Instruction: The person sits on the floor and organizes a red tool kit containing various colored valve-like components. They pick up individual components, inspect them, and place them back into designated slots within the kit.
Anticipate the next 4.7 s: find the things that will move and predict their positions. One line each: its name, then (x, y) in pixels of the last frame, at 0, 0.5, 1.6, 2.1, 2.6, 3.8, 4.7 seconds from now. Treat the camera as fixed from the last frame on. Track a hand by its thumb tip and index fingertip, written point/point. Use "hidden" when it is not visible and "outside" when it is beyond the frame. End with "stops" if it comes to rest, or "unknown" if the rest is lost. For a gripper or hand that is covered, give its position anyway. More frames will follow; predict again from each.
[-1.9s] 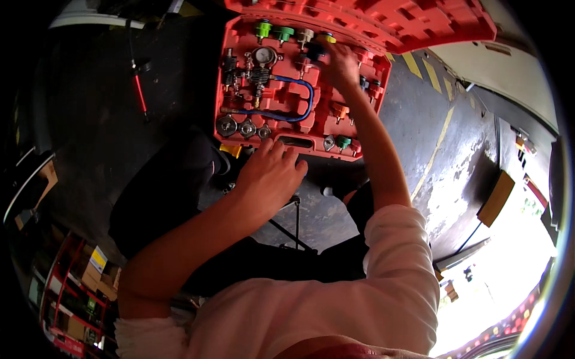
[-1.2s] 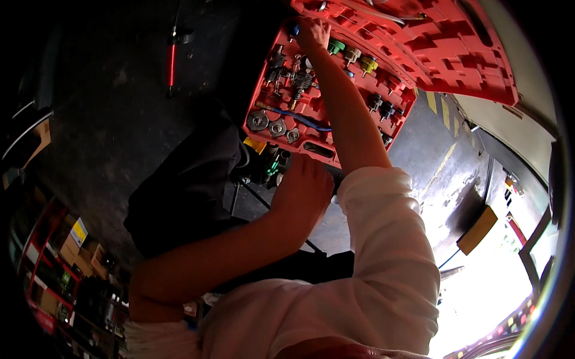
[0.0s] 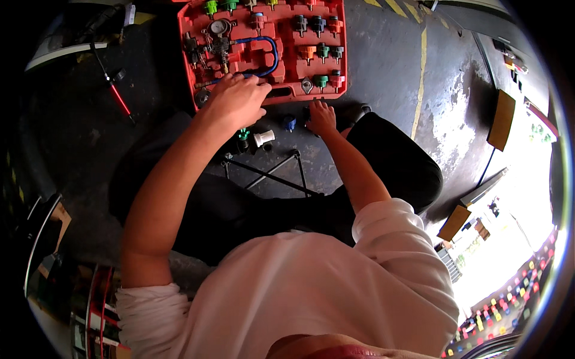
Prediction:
large blue adapter cap: (288, 122) (288, 122) (291, 108) (310, 94) (324, 86) (318, 109) (349, 88)
left hand: (257, 112)/(263, 90) (259, 126)/(265, 100) (271, 109)/(286, 91) (293, 102)/(303, 82) (310, 104)/(333, 65) (302, 62)/(302, 43) (301, 33)/(298, 14)
right hand: (309, 122)/(312, 105) (302, 124)/(303, 109) (306, 121)/(304, 98) (319, 109)/(326, 82) (326, 107)/(341, 76) (329, 122)/(338, 90) (355, 98)/(368, 71)

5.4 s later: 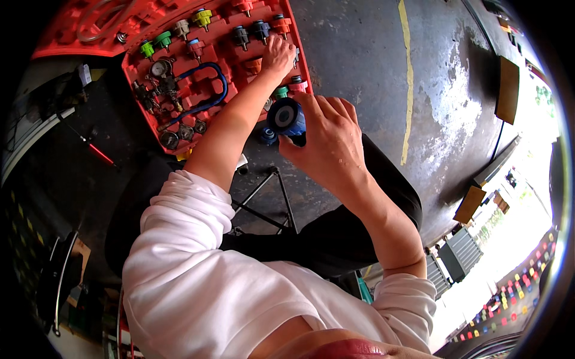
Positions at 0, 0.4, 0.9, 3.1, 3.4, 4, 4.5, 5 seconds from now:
large blue adapter cap: (287, 118) (283, 118) (279, 115) (303, 95) (289, 59) (293, 56) (293, 55) (276, 96)
gray adapter cap: (296, 56) (305, 54) (216, 13) (225, 12) stops
left hand: (292, 57)/(290, 48) (304, 63)/(303, 46) (219, 19)/(214, 4) (304, 127)/(299, 83) (293, 74)/(284, 50) (293, 68)/(292, 45) (293, 66)/(293, 44) (274, 119)/(272, 84)
right hand: (290, 136)/(300, 101) (288, 135)/(296, 100) (283, 133)/(291, 92) (316, 131)/(335, 103) (298, 168)/(306, 143) (295, 167)/(303, 142) (292, 172)/(299, 155) (289, 158)/(295, 137)

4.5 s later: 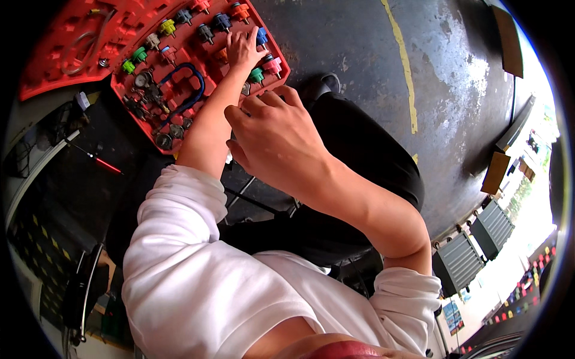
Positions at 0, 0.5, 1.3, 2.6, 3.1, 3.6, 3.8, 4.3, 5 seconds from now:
large blue adapter cap: (261, 37) (232, 75) (170, 142) (182, 149) (148, 144) (152, 145) (152, 145) (189, 149) (212, 157)
left hand: (265, 48)/(257, 26) (239, 99)/(223, 65) (195, 165)/(155, 126) (186, 169)/(174, 135) (163, 158)/(140, 133) (167, 161)/(140, 131) (169, 161)/(140, 130) (202, 172)/(180, 137) (221, 184)/(197, 142)
right hand: (241, 140)/(243, 121) (232, 126)/(230, 102) (184, 147)/(159, 122) (269, 157)/(263, 140) (239, 159)/(230, 140) (223, 156)/(211, 137) (218, 151)/(206, 134) (218, 153)/(202, 129) (229, 159)/(207, 137)

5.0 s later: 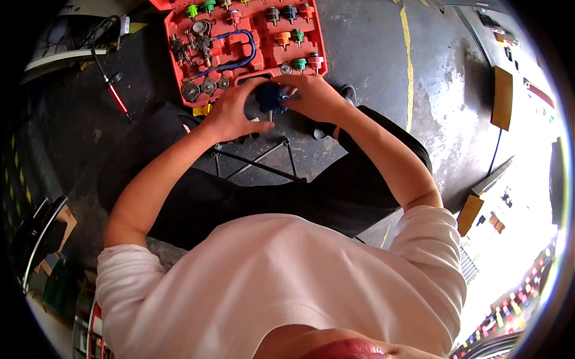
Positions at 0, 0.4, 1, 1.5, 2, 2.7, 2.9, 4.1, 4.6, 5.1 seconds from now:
large blue adapter cap: (270, 97) (276, 68) (272, 58) (296, 44) outside outside outside (326, 47) (320, 46) (313, 41)
left hand: (268, 124)/(266, 77) (270, 95)/(270, 49) (267, 87)/(264, 39) (253, 76)/(245, 51) (246, 73)/(244, 38) (242, 72)/(242, 38) (242, 72)/(241, 37) (241, 61)/(244, 36) (237, 71)/(238, 37) (237, 72)/(238, 37)
right hand: (285, 104)/(273, 79) (267, 79)/(275, 53) (267, 67)/(276, 55) (291, 50)/(306, 38) outside outside outside (320, 55)/(330, 40) (314, 53)/(324, 39) (309, 47)/(318, 35)

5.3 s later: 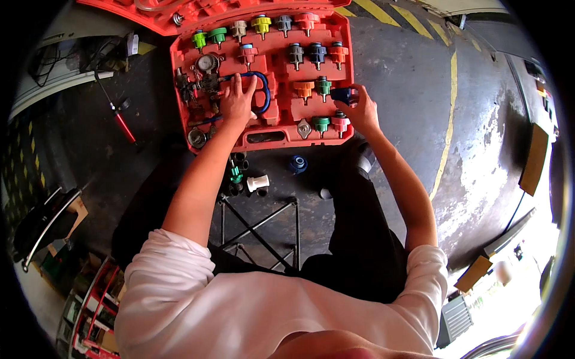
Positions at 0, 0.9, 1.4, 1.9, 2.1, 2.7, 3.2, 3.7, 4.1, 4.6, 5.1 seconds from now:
large blue adapter cap: (341, 94) (341, 86) (345, 95) (345, 94) (346, 95) (346, 93) (343, 90) (333, 103) (318, 106) (320, 109) (331, 103)
wide green adapter cap: (217, 35) (217, 35) (217, 35) (217, 35) (217, 35) (217, 35) (217, 35) (217, 35) (217, 35) (217, 37) (273, 63)
left hand: (253, 116)/(255, 76) (236, 64)/(229, 53) (222, 41)/(216, 27) (223, 41)/(220, 22) (238, 36)/(235, 16) (238, 34)/(237, 21) (237, 36)/(237, 21) (244, 79)/(241, 61) (268, 99)/(263, 77) (216, 45)/(208, 29) (272, 74)/(263, 58)
right hand: (337, 103)/(351, 88) (334, 94)/(349, 79) (338, 101)/(352, 87) (339, 100)/(352, 87) (340, 100)/(353, 88) (341, 100)/(354, 87) (339, 98)/(349, 84) (332, 114)/(339, 94) (318, 119)/(326, 96) (320, 121)/(327, 99) (333, 112)/(340, 94)

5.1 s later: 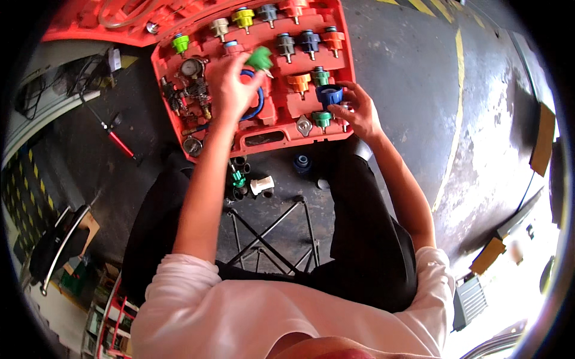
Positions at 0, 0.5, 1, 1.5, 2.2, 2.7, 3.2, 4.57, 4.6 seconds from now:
large blue adapter cap: (330, 95) (369, 98) (371, 97) (337, 100) (242, 56) (197, 35) (200, 33) (336, 107) (340, 107)
wide green adapter cap: (260, 59) (342, 78) stops
left hand: (261, 71)/(248, 54) (337, 87)/(338, 69) (332, 86)/(334, 67) (336, 129)/(332, 87) (246, 69)/(228, 49) (199, 44)/(188, 27) (200, 43)/(194, 24) (277, 52)/(274, 35) (295, 64)/(293, 45)
right hand: (332, 106)/(339, 84) (368, 105)/(376, 91) (368, 106)/(377, 90) (333, 108)/(345, 92) (313, 114)/(321, 93) (325, 119)/(329, 104) (325, 121)/(328, 111) (340, 119)/(344, 95) (342, 119)/(346, 96)

